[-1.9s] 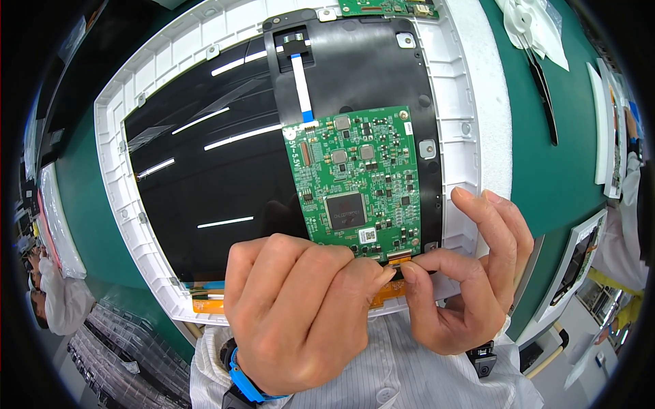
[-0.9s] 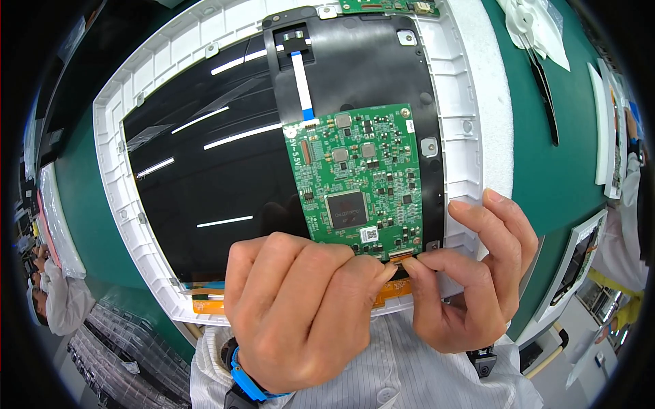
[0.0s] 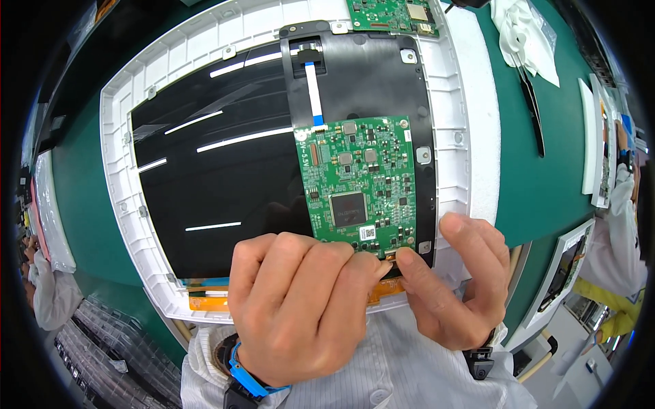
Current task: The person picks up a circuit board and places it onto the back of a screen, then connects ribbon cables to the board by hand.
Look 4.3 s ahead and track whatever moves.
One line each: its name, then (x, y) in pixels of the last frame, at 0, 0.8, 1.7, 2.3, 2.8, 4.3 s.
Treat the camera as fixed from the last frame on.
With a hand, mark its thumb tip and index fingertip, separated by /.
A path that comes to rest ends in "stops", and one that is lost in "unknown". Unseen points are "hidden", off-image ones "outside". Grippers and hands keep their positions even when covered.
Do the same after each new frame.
brown ribbon cable with white label: (392, 259) (397, 261) (379, 262) stops
wide orange ribbon cable: (382, 290) (382, 290) (382, 290) (362, 280) (361, 283) (368, 287)
left hand: (368, 266)/(360, 261) (368, 283)/(378, 257) (291, 295)/(287, 283) (334, 299)/(330, 285) (335, 300)/(328, 286) (353, 291)/(347, 274)
right hand: (414, 264)/(404, 256) (423, 255)/(434, 231) (434, 285)/(419, 271) (417, 282)/(421, 268) (401, 295)/(396, 285) (387, 282)/(389, 264)

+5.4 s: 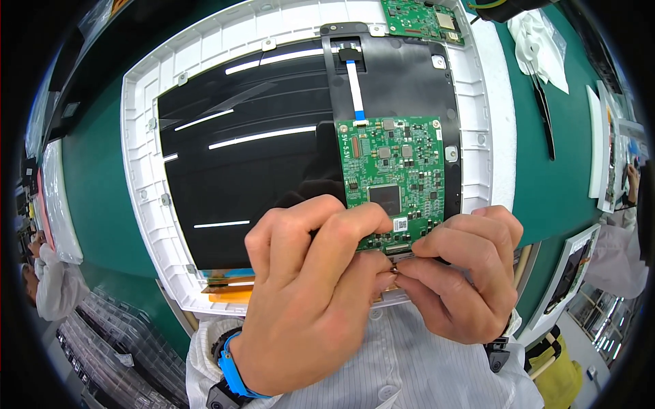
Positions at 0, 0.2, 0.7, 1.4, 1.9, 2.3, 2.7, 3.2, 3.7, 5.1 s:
wide orange ribbon cable: (393, 280) (389, 285) (382, 285) (381, 286) (384, 286) stops
left hand: (376, 286)/(369, 269) (369, 286)/(358, 270) (359, 278)/(348, 265) (364, 274)/(350, 262) (364, 272)/(352, 262) (365, 275)/(351, 263) (371, 275)/(352, 262) (360, 273)/(350, 268) (357, 274)/(350, 267) (353, 267)/(352, 262)
right hand: (405, 282)/(413, 259) (410, 285)/(413, 255) (410, 281)/(413, 251) (411, 273)/(408, 266) (411, 270)/(407, 265) (410, 271)/(407, 270) (409, 272)/(404, 267) (401, 276)/(402, 261) (401, 279)/(404, 259) (397, 267)/(411, 251)

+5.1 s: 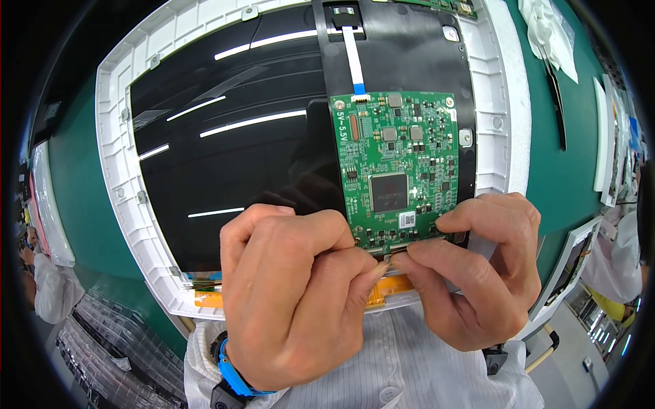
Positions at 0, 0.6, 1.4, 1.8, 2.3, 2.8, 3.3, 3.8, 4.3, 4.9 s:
left hand: (352, 265)/(351, 262) (347, 266)/(345, 263) (356, 270)/(347, 262) (362, 266)/(349, 259) (365, 269)/(349, 262) (367, 272)/(351, 265) (369, 269)/(350, 263) (363, 270)/(349, 262) (372, 275)/(349, 266) (376, 288)/(351, 271)
right hand: (400, 264)/(417, 249) (420, 271)/(437, 251) (408, 274)/(419, 256) (406, 272)/(416, 251) (404, 273)/(413, 258) (406, 274)/(411, 259) (405, 272)/(409, 254) (409, 269)/(410, 256) (401, 273)/(416, 257) (403, 283)/(410, 265)

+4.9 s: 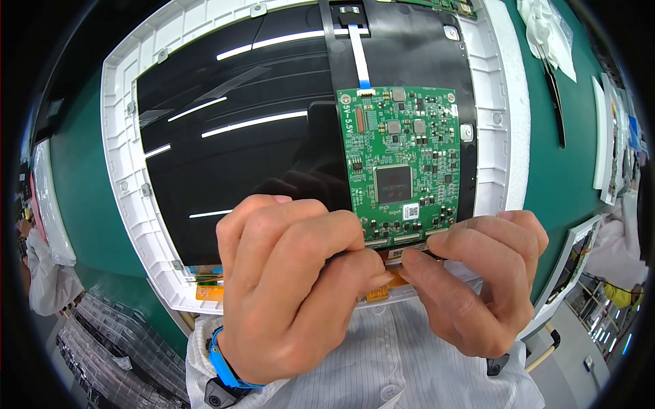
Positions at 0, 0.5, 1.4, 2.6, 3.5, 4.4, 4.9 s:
left hand: (382, 282)/(358, 265) (383, 282)/(359, 263) (383, 280)/(359, 265) (372, 266)/(356, 254) (363, 264)/(354, 254) stops
right hand: (408, 277)/(415, 258) (404, 275)/(417, 273) (408, 273)/(426, 260) (412, 259)/(435, 244) (414, 257)/(433, 244) (413, 257)/(437, 239) (411, 273)/(420, 252)

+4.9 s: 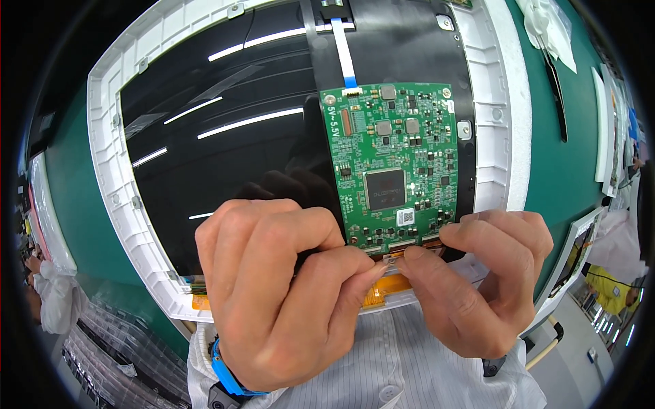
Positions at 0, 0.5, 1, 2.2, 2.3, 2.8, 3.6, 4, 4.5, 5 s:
brown ribbon cable with white label: hidden hidden hidden hidden hidden hidden hidden (353, 260) (359, 262) (372, 262)
left hand: (356, 267)/(344, 263) (355, 270)/(341, 261) (349, 268)/(342, 263) (350, 263)/(345, 260) (350, 263)/(345, 260) (357, 260)/(347, 256) (347, 265)/(344, 259) (355, 312)/(349, 290) (358, 287)/(336, 276) (362, 284)/(341, 272)
right hand: (408, 275)/(415, 256) (407, 270)/(417, 260) (407, 262)/(424, 248) (405, 256)/(417, 241) (405, 256)/(418, 243) (417, 273)/(405, 252) (415, 241)/(446, 215) (427, 254)/(461, 234) (387, 289)/(395, 272) (393, 281)/(402, 264)

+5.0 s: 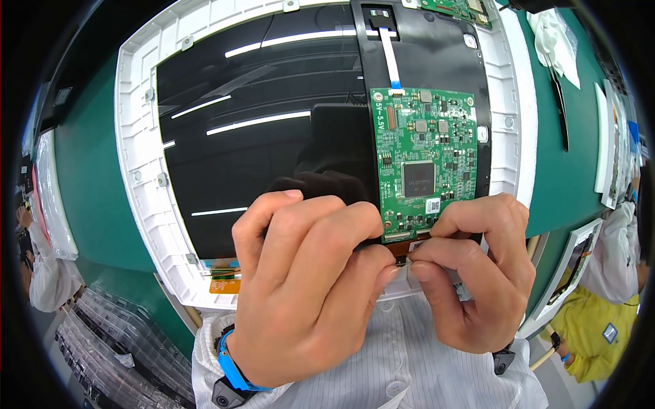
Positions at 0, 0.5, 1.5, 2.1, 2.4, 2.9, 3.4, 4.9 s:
left hand: (385, 273)/(367, 260) (389, 271)/(364, 254) (367, 269)/(354, 258) (363, 264)/(354, 257) (362, 264)/(352, 255) (358, 264)/(353, 255) (359, 264)/(355, 256) (363, 267)/(354, 256)
right hand: (413, 272)/(424, 254) (406, 276)/(408, 253) (398, 263)/(412, 246) (402, 259)/(403, 246) (403, 259)/(401, 247) (404, 255)/(423, 242) (406, 259)/(420, 243) (407, 264)/(424, 247)

